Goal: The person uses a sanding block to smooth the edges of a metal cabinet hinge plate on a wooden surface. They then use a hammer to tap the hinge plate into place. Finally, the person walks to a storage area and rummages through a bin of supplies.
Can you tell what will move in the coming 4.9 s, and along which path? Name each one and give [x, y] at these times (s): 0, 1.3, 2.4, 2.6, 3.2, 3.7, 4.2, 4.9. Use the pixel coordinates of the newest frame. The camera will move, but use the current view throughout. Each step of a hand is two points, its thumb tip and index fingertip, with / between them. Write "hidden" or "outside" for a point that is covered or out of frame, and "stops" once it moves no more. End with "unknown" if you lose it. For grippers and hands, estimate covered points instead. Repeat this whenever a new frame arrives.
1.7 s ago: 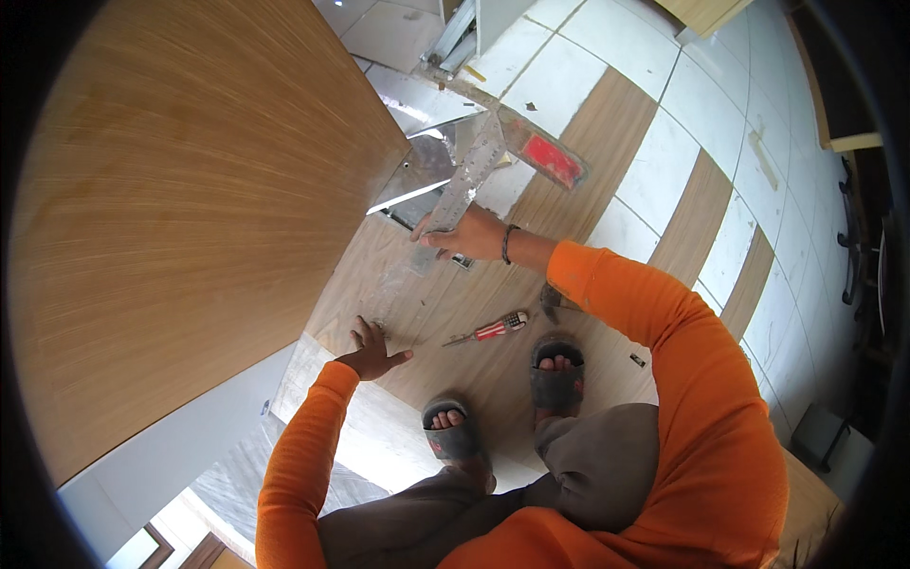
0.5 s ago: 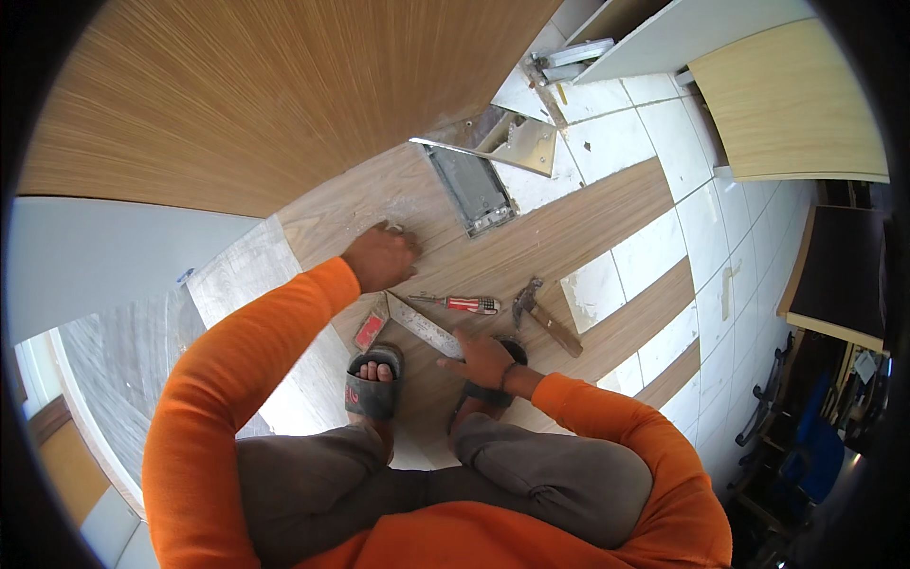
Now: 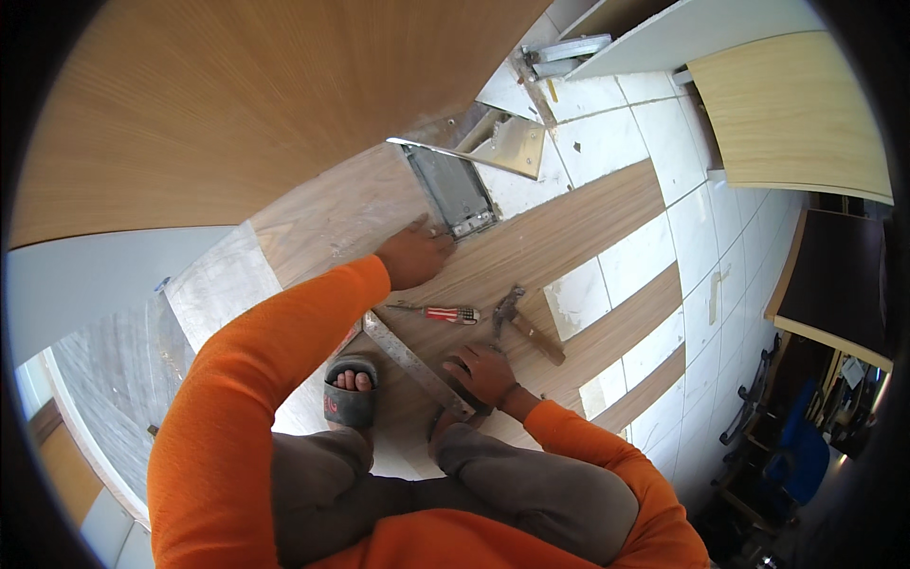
left hand: [436, 270]/[450, 245] [418, 267]/[444, 246] [406, 275]/[430, 250] [406, 275]/[430, 250] [405, 275]/[429, 250] [405, 273]/[429, 249] stops
right hand: [447, 370]/[454, 357] [450, 363]/[455, 355] [451, 362]/[456, 353] [452, 362]/[456, 353] [451, 362]/[457, 355] [451, 363]/[458, 355] [452, 362]/[459, 356] [531, 344]/[543, 328]

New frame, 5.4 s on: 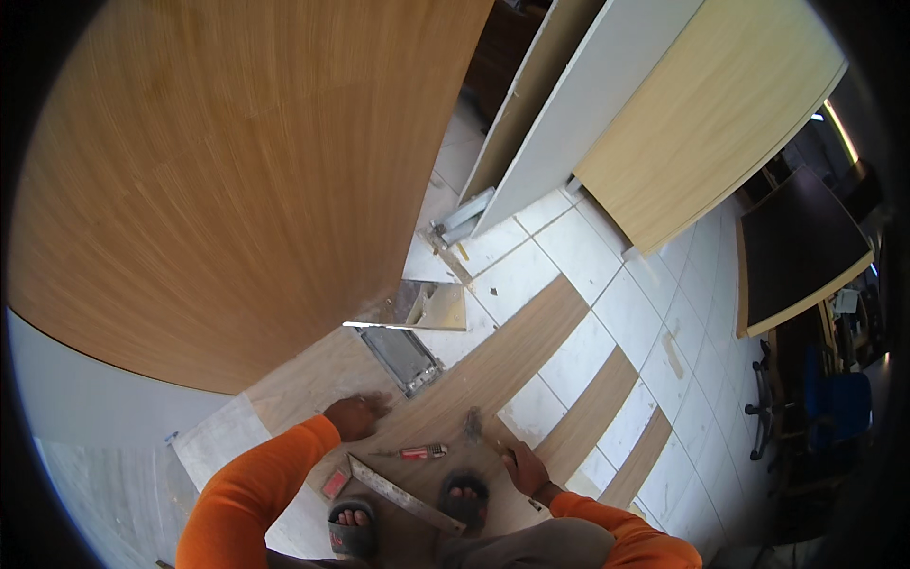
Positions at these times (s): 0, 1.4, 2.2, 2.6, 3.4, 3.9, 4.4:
claw hammer with wooden handle: [493, 441] [461, 395] stops
left hand: [372, 423]/[387, 406] [393, 450]/[409, 413] [391, 448]/[409, 413] unknown
right hand: [501, 458]/[508, 443] [462, 418]/[474, 407] stops

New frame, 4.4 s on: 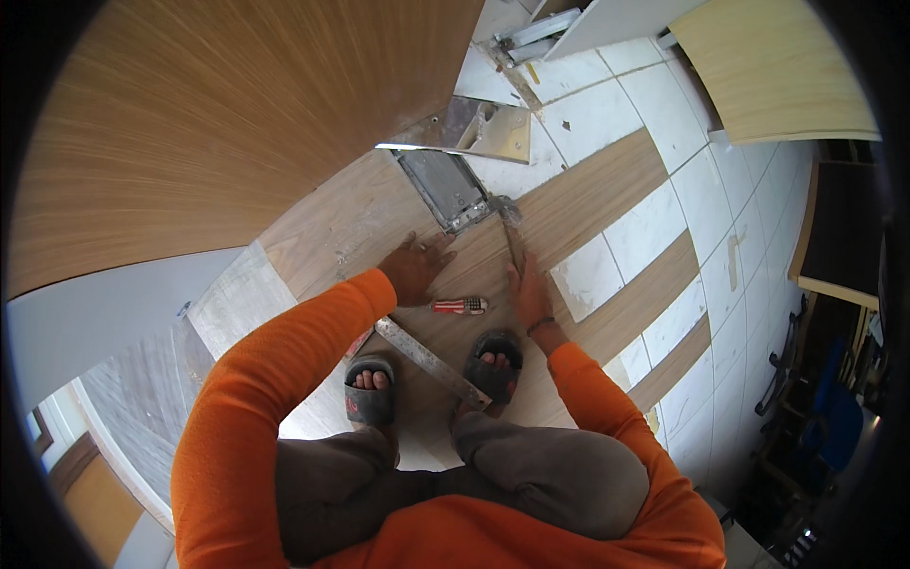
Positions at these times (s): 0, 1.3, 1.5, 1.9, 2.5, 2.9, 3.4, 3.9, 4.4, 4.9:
claw hammer with wooden handle: [513, 239] [539, 252] stops
left hand: [427, 300]/[452, 253] [478, 260]/[489, 217] [479, 257]/[492, 213] unknown
right hand: [509, 266]/[525, 253] [543, 278]/[559, 263] stops

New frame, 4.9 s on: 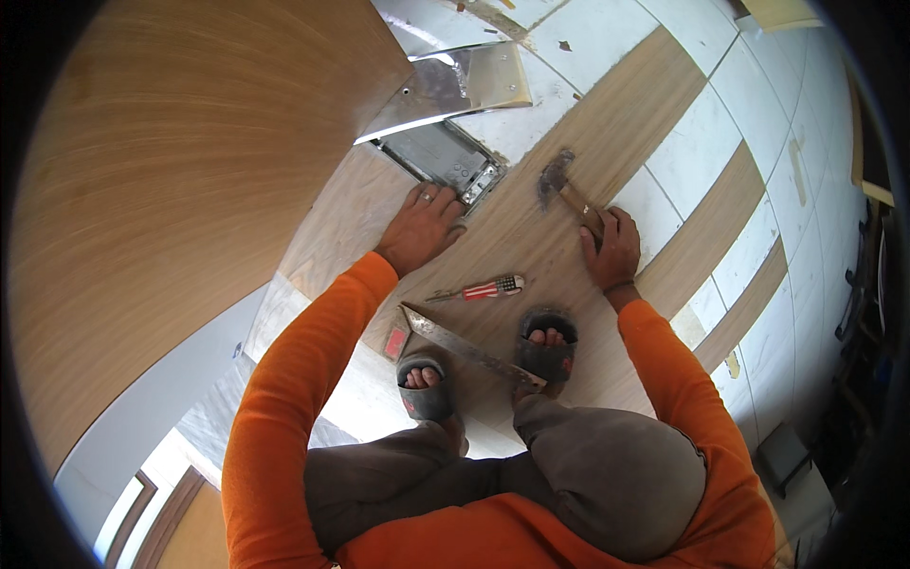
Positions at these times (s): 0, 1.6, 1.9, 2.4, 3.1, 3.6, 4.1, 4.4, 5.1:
shiny metal cover plate: [452, 84] [452, 84] [452, 84] [452, 84] [452, 84] [450, 79] [444, 65] stops
left hand: [461, 232]/[459, 209] [397, 192]/[391, 159] [402, 190]/[391, 152] [400, 191]/[397, 148] [416, 187]/[408, 143] [488, 162]/[478, 115] [482, 160]/[475, 115] [419, 193]/[408, 147] [404, 303]/[412, 275]

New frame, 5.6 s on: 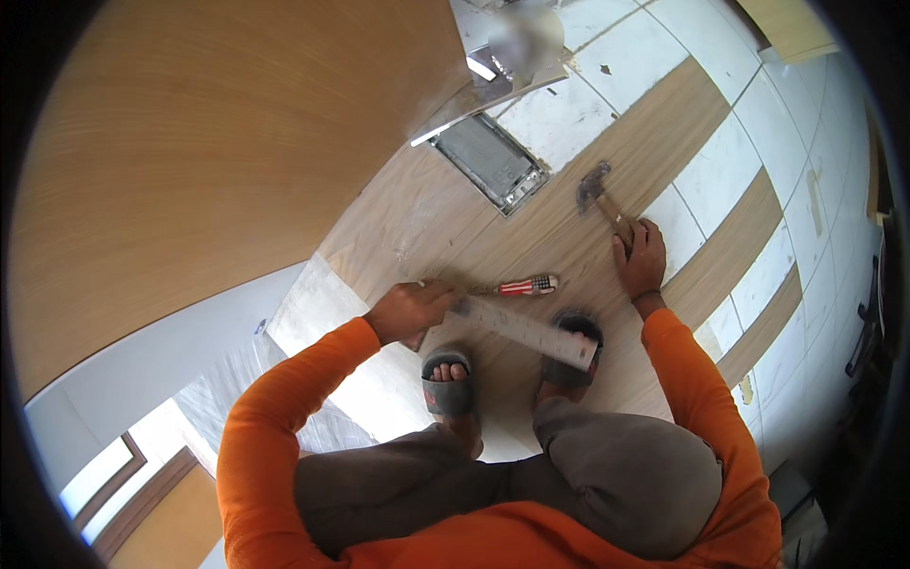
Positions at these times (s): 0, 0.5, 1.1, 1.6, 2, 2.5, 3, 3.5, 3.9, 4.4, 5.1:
steel try square with red label: [500, 321] [402, 194] [402, 205] [427, 201] [423, 200] [399, 189] [388, 198] [370, 207] [370, 206] [370, 206] [427, 263]
left hand: [437, 313]/[456, 294] [385, 224]/[385, 211] [380, 231]/[382, 215] [374, 266]/[397, 239] [377, 262]/[393, 242] [379, 249]/[375, 224] [357, 244]/[357, 235] [336, 252]/[334, 246] [336, 249]/[334, 246] [334, 248]/[335, 239] [392, 306]/[395, 290]

